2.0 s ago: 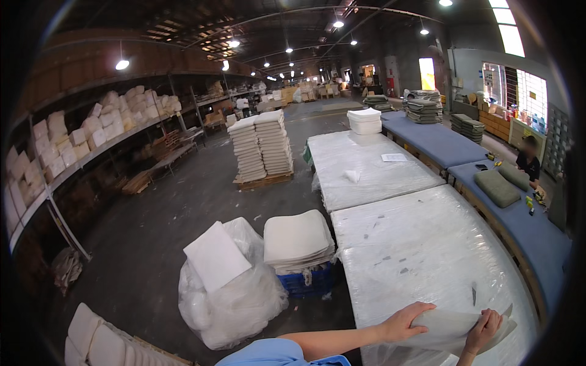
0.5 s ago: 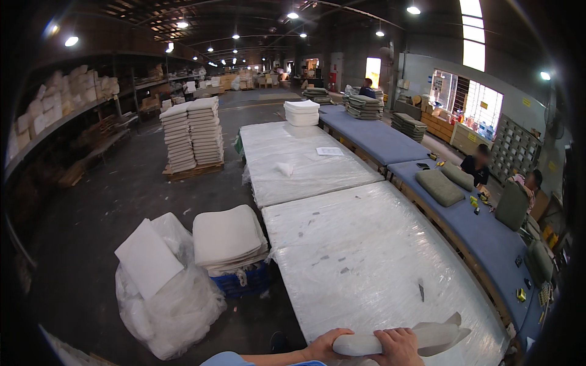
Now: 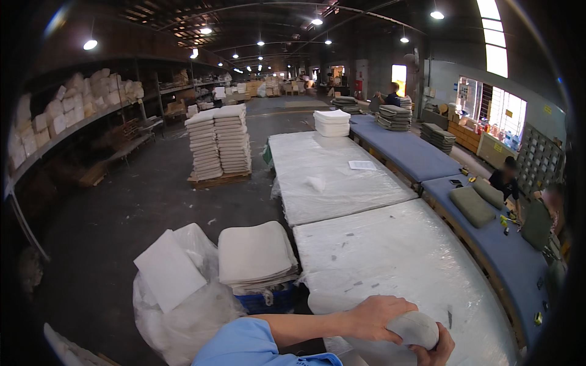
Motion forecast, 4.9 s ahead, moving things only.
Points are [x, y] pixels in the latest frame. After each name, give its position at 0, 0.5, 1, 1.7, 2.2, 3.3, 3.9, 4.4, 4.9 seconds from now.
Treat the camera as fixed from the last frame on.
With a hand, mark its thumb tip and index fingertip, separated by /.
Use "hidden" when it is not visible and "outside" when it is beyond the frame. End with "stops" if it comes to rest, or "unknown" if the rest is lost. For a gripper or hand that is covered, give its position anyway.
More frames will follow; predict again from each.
light grey fabric-covered cushion: [385, 340] [369, 335] [369, 350] [380, 352] [380, 343] [393, 340] [389, 332] [393, 332] [391, 337]
left hand: [398, 341]/[416, 308] [404, 343]/[411, 319] outside/[402, 346] outside/[371, 347] [149, 325]/[84, 263] [390, 357]/[394, 334] [378, 348]/[383, 332] [383, 348]/[391, 331] [362, 361]/[371, 335]
right hand: [414, 346]/[436, 322] [407, 341]/[425, 322] outside/[415, 352] outside/[387, 353] [366, 351]/[381, 333] [390, 344]/[392, 326] [386, 334]/[385, 321] [393, 328]/[389, 327] [407, 318]/[403, 316]

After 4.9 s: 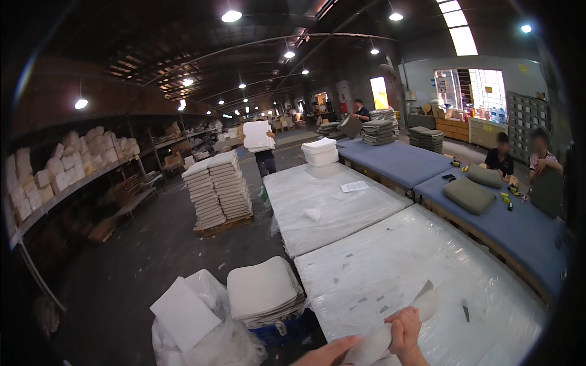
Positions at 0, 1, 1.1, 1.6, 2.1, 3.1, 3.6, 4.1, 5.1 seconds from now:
light grey fabric-covered cushion: [380, 340] [379, 343] [379, 342] [378, 344] [379, 326] [389, 325] [390, 333] [383, 340] [400, 345]
left hand: outside/[357, 341] outside outside outside [373, 337]/[368, 303] [386, 339]/[382, 318] [389, 344]/[387, 330] [363, 358]/[363, 347] [394, 324]/[401, 316]
right hand: [395, 320]/[392, 319] [426, 306]/[417, 309] [427, 304]/[417, 308] [415, 311]/[408, 312] [401, 295]/[394, 295] [387, 327]/[391, 316] [391, 328]/[399, 329] [369, 343]/[381, 344] [429, 329]/[427, 307]

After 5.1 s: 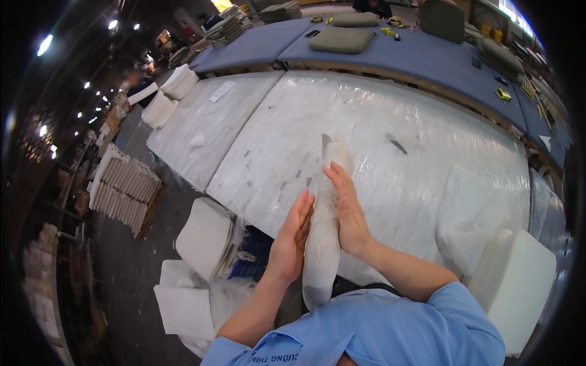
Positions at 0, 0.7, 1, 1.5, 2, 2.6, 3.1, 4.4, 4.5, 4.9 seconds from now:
light grey fabric-covered cushion: [324, 229] [337, 210] [335, 213] [332, 213] [327, 228] [326, 211] [327, 211] [330, 215] stops
left hand: [297, 212]/[309, 193] [310, 202]/[319, 189] [317, 201]/[322, 187] [307, 192]/[316, 184] [322, 186]/[321, 173] [315, 192]/[311, 176] [311, 195]/[315, 189] [311, 190]/[315, 180] [313, 182]/[316, 173] [312, 154]/[306, 140]
right hand: [343, 197]/[327, 172] [364, 198]/[347, 169] [350, 190]/[343, 167] [367, 174]/[350, 160] [333, 189]/[329, 165] [344, 185]/[337, 160] [339, 185]/[330, 178] [333, 190]/[338, 169] [337, 175]/[343, 156] [320, 124]/[321, 134]

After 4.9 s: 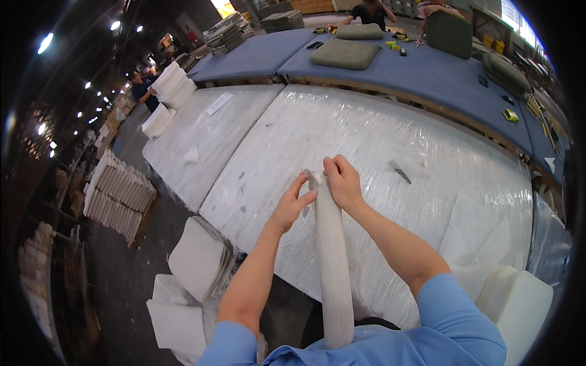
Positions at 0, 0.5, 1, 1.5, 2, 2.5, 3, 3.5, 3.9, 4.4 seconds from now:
light grey fabric-covered cushion: [331, 256] [332, 257] [342, 252] [337, 248] [334, 242] [342, 246] [366, 229] [369, 246] [344, 273] [333, 290]
left hand: [315, 192]/[308, 172] [317, 177]/[329, 187] [318, 168]/[331, 182] [313, 170]/[318, 180] [310, 174]/[316, 184] [323, 172]/[333, 176] [342, 268]/[343, 248] [317, 277]/[322, 286] [281, 280]/[285, 279] [256, 298]/[259, 293]
right hand: [326, 159]/[326, 169] [317, 150]/[326, 172] [319, 148]/[330, 163] [336, 147]/[337, 168] [328, 150]/[332, 168] [317, 176]/[326, 170] [372, 148]/[371, 147] [415, 202]/[415, 203] [399, 242]/[395, 249] [397, 258]/[386, 263]

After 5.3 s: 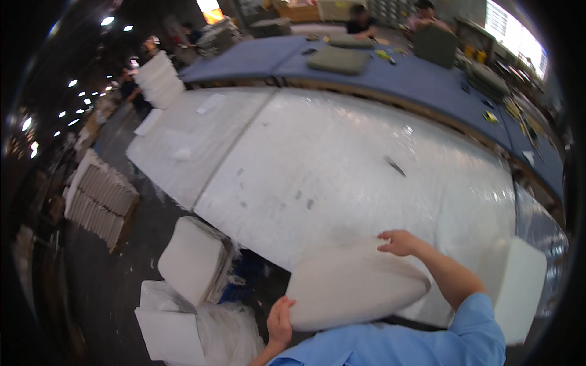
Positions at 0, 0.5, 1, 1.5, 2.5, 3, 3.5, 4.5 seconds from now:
light grey fabric-covered cushion: [353, 285] [339, 280] [337, 277] [343, 280] [357, 300] [353, 298] [351, 297] [347, 293]
left hand: [284, 308]/[292, 303] [283, 297]/[289, 291] [305, 292]/[302, 285] [329, 274]/[324, 260] [349, 245]/[347, 248] [349, 242]/[344, 243] [331, 247]/[325, 253] [318, 249]/[312, 255]
right hand: [377, 250]/[380, 237] [366, 241]/[366, 237] [368, 242]/[366, 237] [368, 236]/[365, 234] [362, 238]/[364, 241] [368, 237]/[369, 238] [368, 232]/[370, 234] [366, 230]/[368, 233]

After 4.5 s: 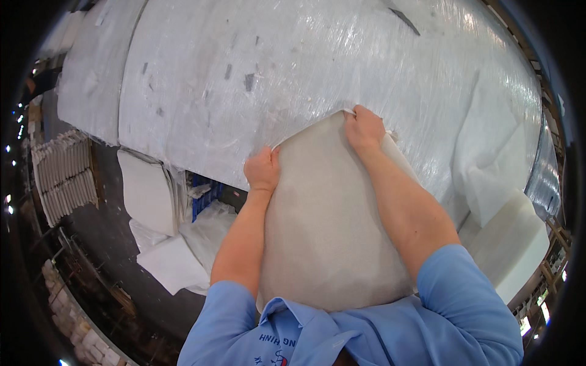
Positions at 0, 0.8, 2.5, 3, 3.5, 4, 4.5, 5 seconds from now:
light grey fabric-covered cushion: [325, 215] [329, 217] [340, 225] [343, 248] [332, 208] [322, 231] [334, 222] [308, 234]
left hand: [276, 148]/[270, 157] [280, 149]/[271, 160] [270, 182]/[271, 172] [216, 255]/[237, 237] [252, 241]/[210, 223] [243, 240]/[202, 223] [312, 231]/[292, 206] [414, 194]/[442, 157]
right hand: [348, 114]/[352, 118] [348, 115]/[355, 119] [338, 163]/[333, 147] [480, 230]/[434, 216] [484, 125]/[432, 111] [444, 202]/[467, 156] [454, 174]/[445, 156] [442, 165]/[439, 132]

